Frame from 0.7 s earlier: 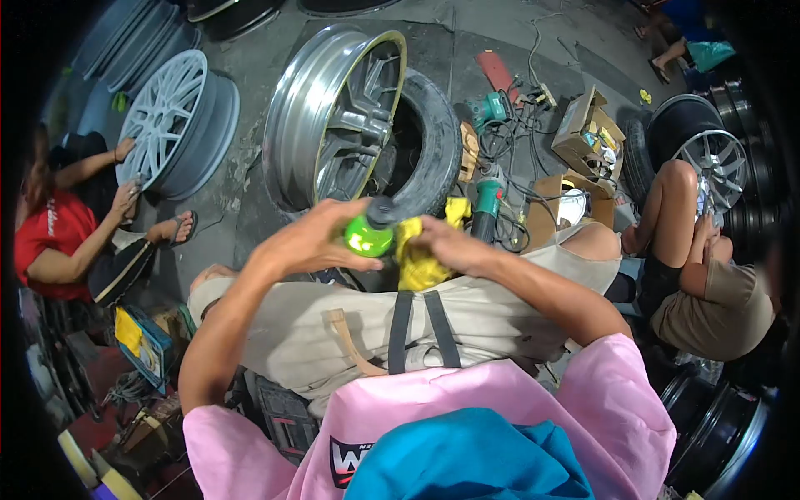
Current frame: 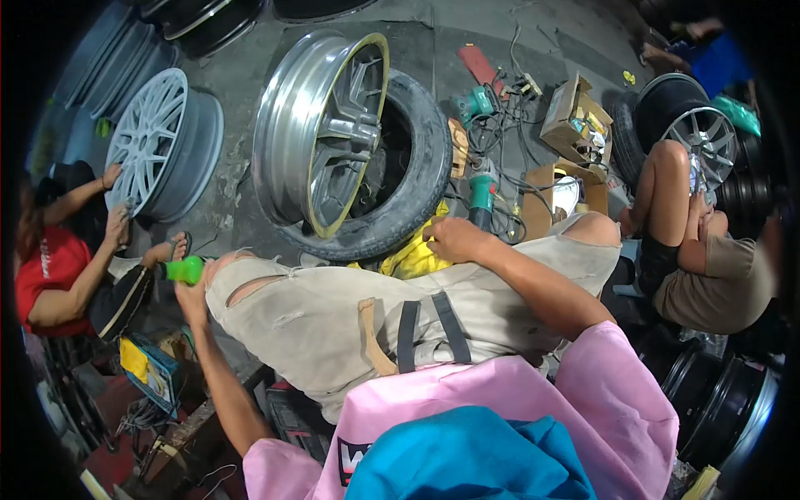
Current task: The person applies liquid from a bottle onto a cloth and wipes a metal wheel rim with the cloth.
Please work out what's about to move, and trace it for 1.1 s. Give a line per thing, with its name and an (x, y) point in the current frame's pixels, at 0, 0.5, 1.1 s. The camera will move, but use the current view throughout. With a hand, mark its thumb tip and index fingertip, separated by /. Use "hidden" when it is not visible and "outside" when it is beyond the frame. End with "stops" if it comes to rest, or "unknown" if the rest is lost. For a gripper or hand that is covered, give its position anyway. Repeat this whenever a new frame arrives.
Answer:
left hand: (204, 268)/(195, 262) (269, 285)/(263, 284) (277, 300)/(272, 299)
right hand: (433, 242)/(429, 235) (479, 183)/(496, 186) (470, 191)/(485, 195)

